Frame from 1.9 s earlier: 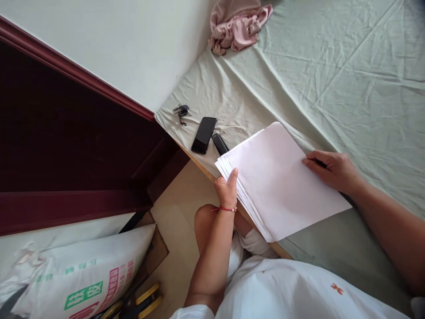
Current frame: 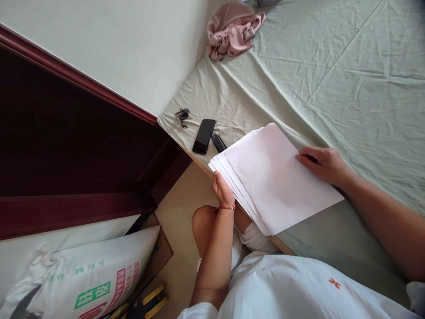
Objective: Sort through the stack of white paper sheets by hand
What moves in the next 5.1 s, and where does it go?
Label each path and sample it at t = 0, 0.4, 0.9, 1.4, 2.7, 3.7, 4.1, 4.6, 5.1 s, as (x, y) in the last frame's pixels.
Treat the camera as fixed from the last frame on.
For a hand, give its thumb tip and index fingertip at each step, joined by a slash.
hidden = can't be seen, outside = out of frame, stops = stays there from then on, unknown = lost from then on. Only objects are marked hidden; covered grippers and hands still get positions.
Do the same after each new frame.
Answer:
left hand: (216, 171)/(224, 168) (230, 170)/(226, 167) (219, 170)/(224, 179) (216, 172)/(214, 173) (179, 185)/(165, 191) (226, 169)/(223, 176) (232, 167)/(230, 168) (235, 167)/(232, 166) (242, 170)/(235, 164)

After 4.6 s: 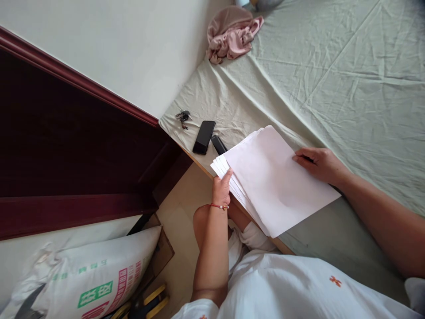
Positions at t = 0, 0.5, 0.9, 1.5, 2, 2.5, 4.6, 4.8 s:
stack of white paper sheets: (273, 180) (274, 181) (244, 165) (240, 131) (264, 151) (255, 162) (245, 146) (239, 154)
left hand: (234, 167)/(231, 166) (240, 170)/(234, 164) (217, 169)/(212, 167) (218, 165)/(214, 158) (215, 178)/(208, 165) unknown
right hand: (294, 158)/(295, 162) (293, 159)/(294, 162) (293, 156)/(292, 152) (296, 161)/(286, 149) (300, 160)/(300, 154) (291, 162)/(287, 151) (265, 157)/(263, 143) (266, 156)/(270, 153)

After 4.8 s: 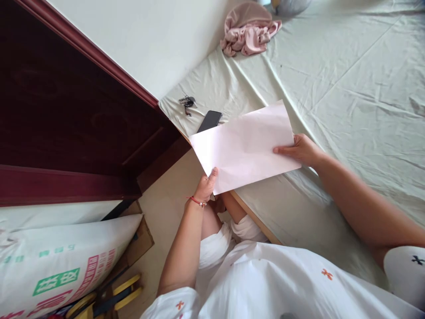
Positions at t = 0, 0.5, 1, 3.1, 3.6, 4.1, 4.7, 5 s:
stack of white paper sheets: (246, 148) (255, 165) (275, 187) hidden (273, 169) (277, 157) (269, 163) (269, 164)
left hand: (217, 167)/(221, 172) (229, 177)/(233, 180) (242, 188)/(234, 193) (220, 159)/(226, 145) (223, 157)/(223, 142) (223, 156)/(229, 155) (242, 166)/(239, 170) (233, 164)/(235, 172)
right hand: (274, 153)/(276, 151) (284, 151)/(292, 122) (275, 159)/(285, 163) unknown

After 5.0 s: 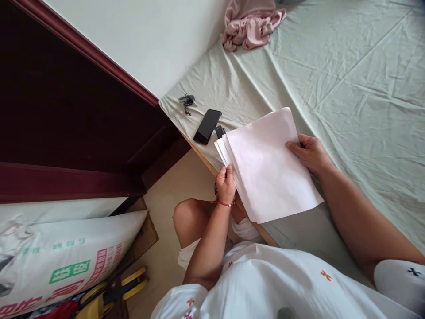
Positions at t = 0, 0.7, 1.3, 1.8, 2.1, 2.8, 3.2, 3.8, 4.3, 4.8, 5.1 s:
left hand: (230, 166)/(233, 174) (230, 166)/(231, 167) (233, 167)/(232, 168) (232, 167)/(231, 168) (232, 168)/(231, 168) (231, 167)/(229, 167) (230, 166)/(229, 167) (235, 166)/(230, 165) (234, 167)/(230, 166) (234, 164)/(231, 164) (239, 165)/(234, 161)
right hand: (284, 145)/(287, 147) (286, 145)/(290, 145) (286, 145)/(287, 145) (288, 145)/(297, 149) (289, 144)/(298, 149) (291, 143)/(303, 147) (289, 145)/(296, 148) (291, 142)/(294, 143) (287, 143)/(290, 145) stops

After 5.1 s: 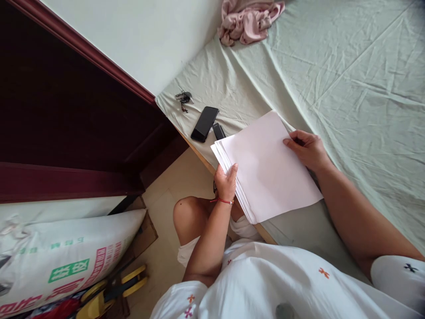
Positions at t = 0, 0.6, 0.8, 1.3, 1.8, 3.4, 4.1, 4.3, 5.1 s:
stack of white paper sheets: (266, 168) (256, 167) (237, 154) (219, 129) (245, 138) (253, 163) (255, 142) (245, 144) (244, 150)
left hand: (236, 163)/(231, 160) (226, 163)/(223, 160) (208, 160)/(206, 157) (199, 155)/(199, 149) (205, 168)/(196, 161) (221, 176)/(219, 169) (218, 171)/(214, 171) (216, 175)/(212, 171) (209, 165)/(218, 168)
right hand: (283, 142)/(286, 144) (285, 140)/(286, 138) (284, 138)/(285, 149) (275, 161)/(260, 150) (285, 145)/(284, 136) (281, 166)/(278, 156) (277, 159)/(277, 154) (277, 160)/(277, 156) (276, 156)/(281, 159)

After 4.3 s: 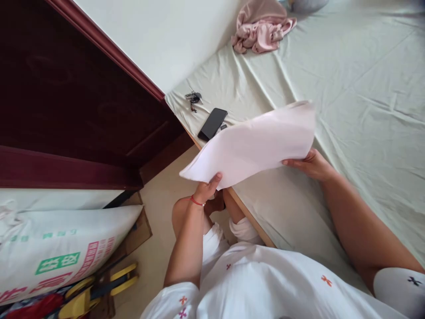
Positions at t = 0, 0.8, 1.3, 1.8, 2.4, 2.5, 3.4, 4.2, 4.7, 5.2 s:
stack of white paper sheets: (252, 147) (251, 152) (272, 184) (272, 189) (269, 173) (269, 175) (271, 173) (270, 170) (271, 158) (260, 158)
left hand: (221, 175)/(217, 170) (217, 164)/(223, 169) (236, 179)/(233, 191) (232, 166)/(229, 163) (222, 150)/(221, 144) (222, 151)/(220, 140) (225, 147)/(228, 141) (223, 152)/(229, 142) (217, 148)/(214, 142) (238, 158)/(236, 163)
right hand: (284, 165)/(283, 160) (282, 161)/(287, 164) (283, 161)/(283, 139) (279, 155)/(281, 161) (279, 146)/(281, 149) (279, 147)/(282, 150) (281, 146)/(284, 149) (283, 144)/(285, 148) (294, 133)/(299, 141) (282, 143)/(285, 144)

